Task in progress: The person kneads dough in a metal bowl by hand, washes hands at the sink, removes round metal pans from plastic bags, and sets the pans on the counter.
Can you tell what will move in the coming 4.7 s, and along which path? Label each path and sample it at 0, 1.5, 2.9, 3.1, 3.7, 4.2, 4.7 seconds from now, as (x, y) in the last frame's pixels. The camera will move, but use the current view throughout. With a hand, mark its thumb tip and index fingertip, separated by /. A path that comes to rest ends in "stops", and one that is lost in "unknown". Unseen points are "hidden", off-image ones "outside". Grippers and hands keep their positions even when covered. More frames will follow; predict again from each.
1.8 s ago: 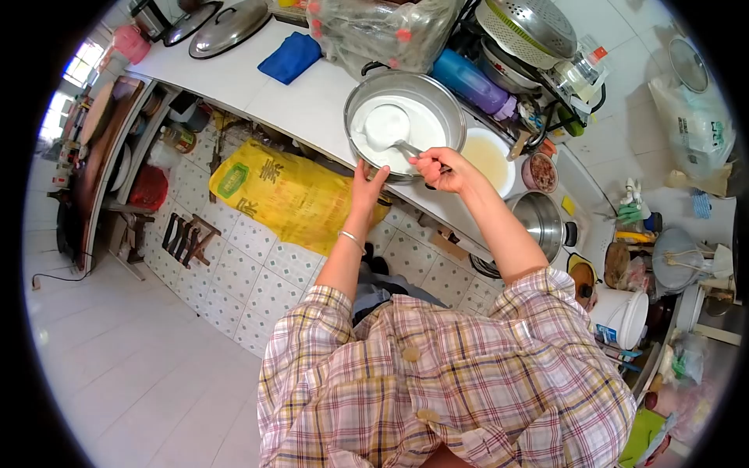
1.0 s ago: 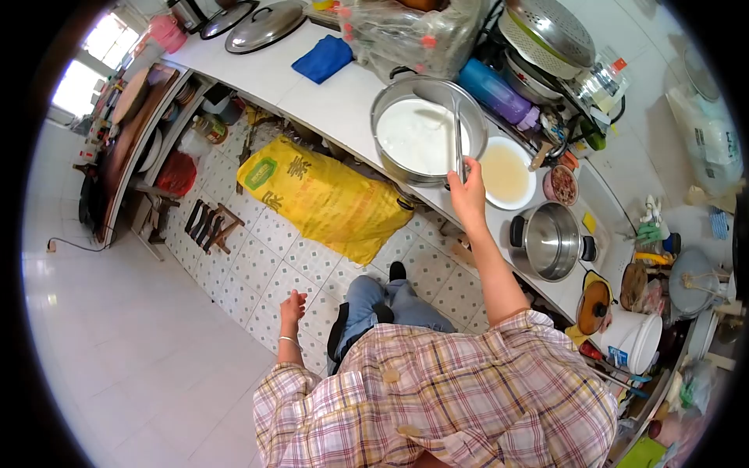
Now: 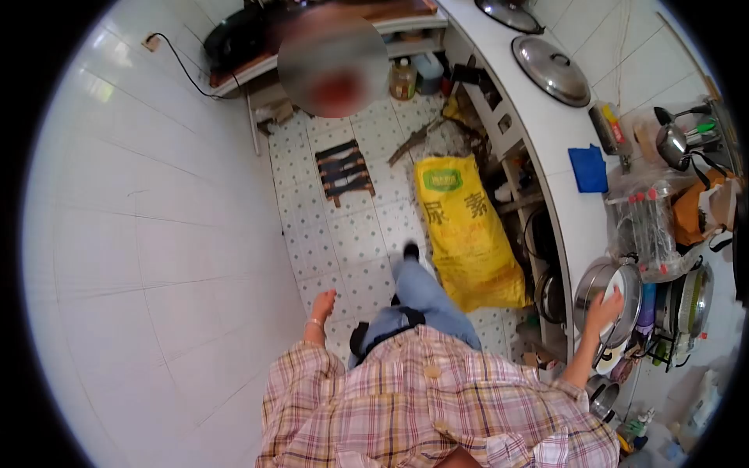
large metal mixing bowl: hidden hidden outside outside outside (500, 53) (529, 377)
lump of dough: hidden hidden outside outside outside (506, 54) (525, 380)
left hand: (333, 288)/(335, 297) (338, 6)/(340, 10) outside outside outside (442, 29)/(455, 35) (568, 288)/(555, 298)
right hand: (604, 293)/(615, 285) (415, 3)/(415, 11) (452, 5)/(456, 12) (444, 7)/(449, 13) (420, 5)/(419, 16) (474, 72)/(479, 85) (470, 367)/(474, 368)

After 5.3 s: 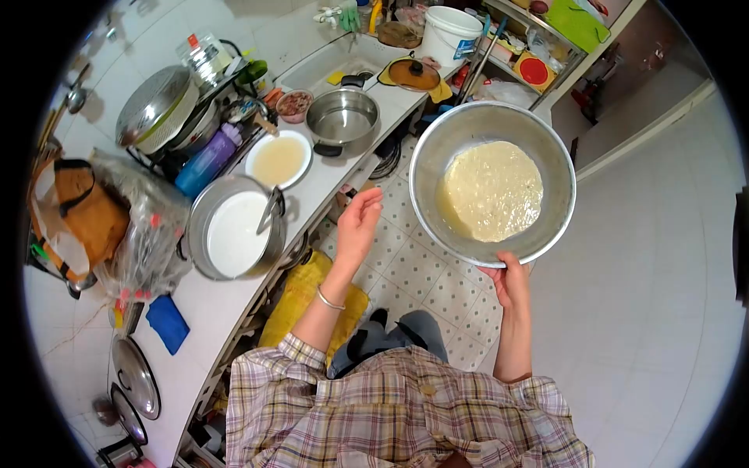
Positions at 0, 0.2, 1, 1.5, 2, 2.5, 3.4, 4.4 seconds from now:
large metal mixing bowl: (493, 184) (484, 111) (399, 11) (384, 3) outside outside outside hidden
lump of dough: (493, 191) (486, 117) (401, 15) (386, 6) outside outside outside (384, 4)
left hand: (373, 203)/(375, 191) (409, 106)/(409, 99) (417, 13)/(388, 13) (400, 0)/(373, 4) outside unknown
right hand: (501, 250)/(496, 237) (501, 159)/(496, 152) (422, 31)/(419, 31) (411, 20)/(410, 20) (410, 12)/(410, 10) (408, 7)/(408, 4) (413, 6)/outside unknown

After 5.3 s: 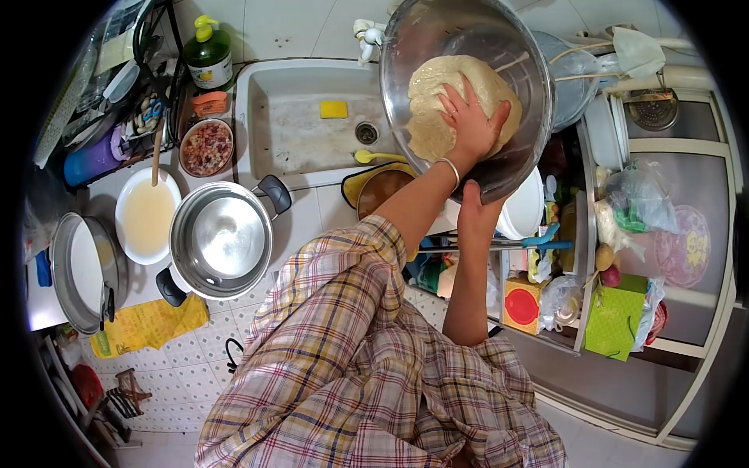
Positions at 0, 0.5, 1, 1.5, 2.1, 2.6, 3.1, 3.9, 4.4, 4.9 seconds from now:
large metal mixing bowl: (467, 99) (470, 125) (447, 179) (404, 266) outside outside outside hidden hidden hidden
lump of dough: (462, 109) (435, 123) (410, 163) (387, 290) outside outside outside hidden hidden hidden
right hand: (473, 183)/(523, 166) (457, 197)/(461, 181) (431, 238)/(423, 228) (419, 318)/(402, 311) outside outside outside unknown

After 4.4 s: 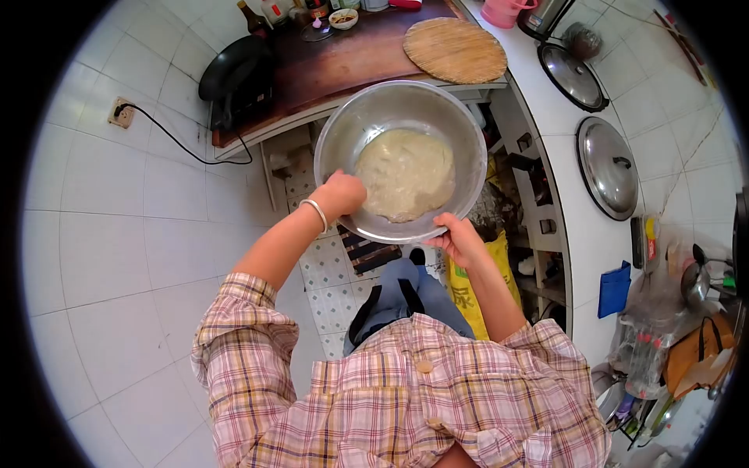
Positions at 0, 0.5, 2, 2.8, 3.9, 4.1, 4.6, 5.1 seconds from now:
round bamboo cover: (454, 50) (454, 50) (457, 47) (533, 141) outside outside outside outside
large metal mixing bowl: (400, 161) (402, 135) (362, 55) hidden hidden hidden hidden hidden
lump of dough: (405, 174) (408, 146) (371, 53) hidden hidden hidden hidden hidden
left hand: (345, 201)/(351, 204) (367, 164)/(375, 157) (330, 49)/(332, 55) (463, 129)/(463, 136) outside outside outside outside
right hand: (439, 217)/(428, 212) (445, 184)/(433, 179) (474, 81)/(470, 84) (538, 220)/(533, 210) outside outside outside outside

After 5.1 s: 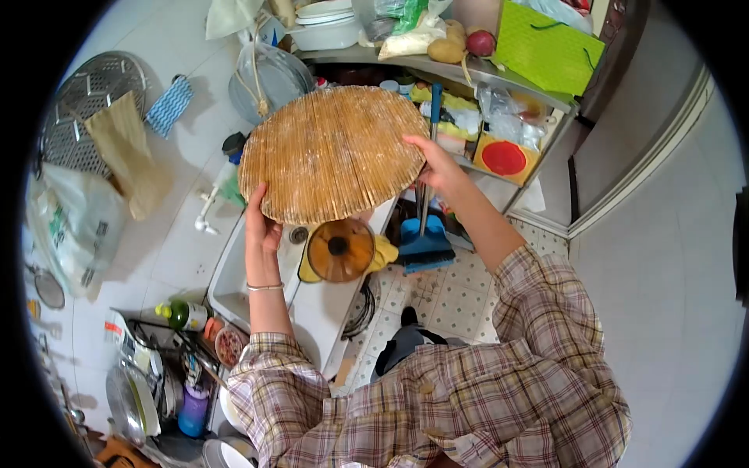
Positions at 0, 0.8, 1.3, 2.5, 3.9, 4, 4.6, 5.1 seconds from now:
round bamboo cover: (334, 153) (361, 116) (344, 119) stops
amber glass pot lid: (341, 249) (341, 249) (341, 249) (341, 249) (341, 249) (341, 249) (333, 250) (238, 327)
yellow cloth with black trim: (380, 252) (380, 252) (380, 252) (380, 252) (380, 252) (380, 252) (380, 252) (322, 245)
left hand: (262, 185)/(272, 178) (309, 133)/(314, 131) (260, 172)/(291, 148) (228, 234)/(235, 229) (245, 241)/(250, 236) (278, 252)/(277, 252) (288, 258)/(288, 258) (287, 275)/(282, 271)
right hand: (405, 136)/(399, 139) (413, 100)/(409, 104) (435, 102)/(424, 119) (209, 221)/(202, 219) (224, 213)/(214, 201) (265, 219)/(256, 213) (330, 251)/(322, 242) (231, 325)/(222, 319)

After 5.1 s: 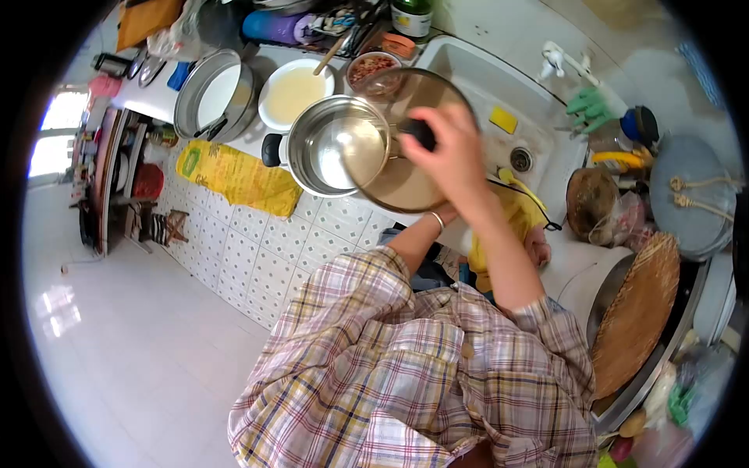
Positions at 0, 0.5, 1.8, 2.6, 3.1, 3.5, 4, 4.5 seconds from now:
amber glass pot lid: (410, 139) (330, 146) (363, 140) (363, 140) (363, 140) hidden hidden hidden
yellow cloth with black trim: (510, 220) (513, 208) (506, 238) (483, 217) (518, 237) stops
knotted beige rope: (702, 195) (702, 195) (702, 195) (702, 195) (702, 195) (702, 195) (702, 195) (729, 185)
left hand: (481, 181)/(487, 172) (454, 174)/(462, 167) (521, 239)/(524, 245) (484, 197)/(488, 175) (622, 176)/(627, 168) (722, 164)/(722, 150) unknown
right hand: (412, 137)/(422, 118) (316, 151)/(318, 137) (539, 248)/(538, 239) (471, 221)/(481, 204) (722, 304)/(727, 289) unknown

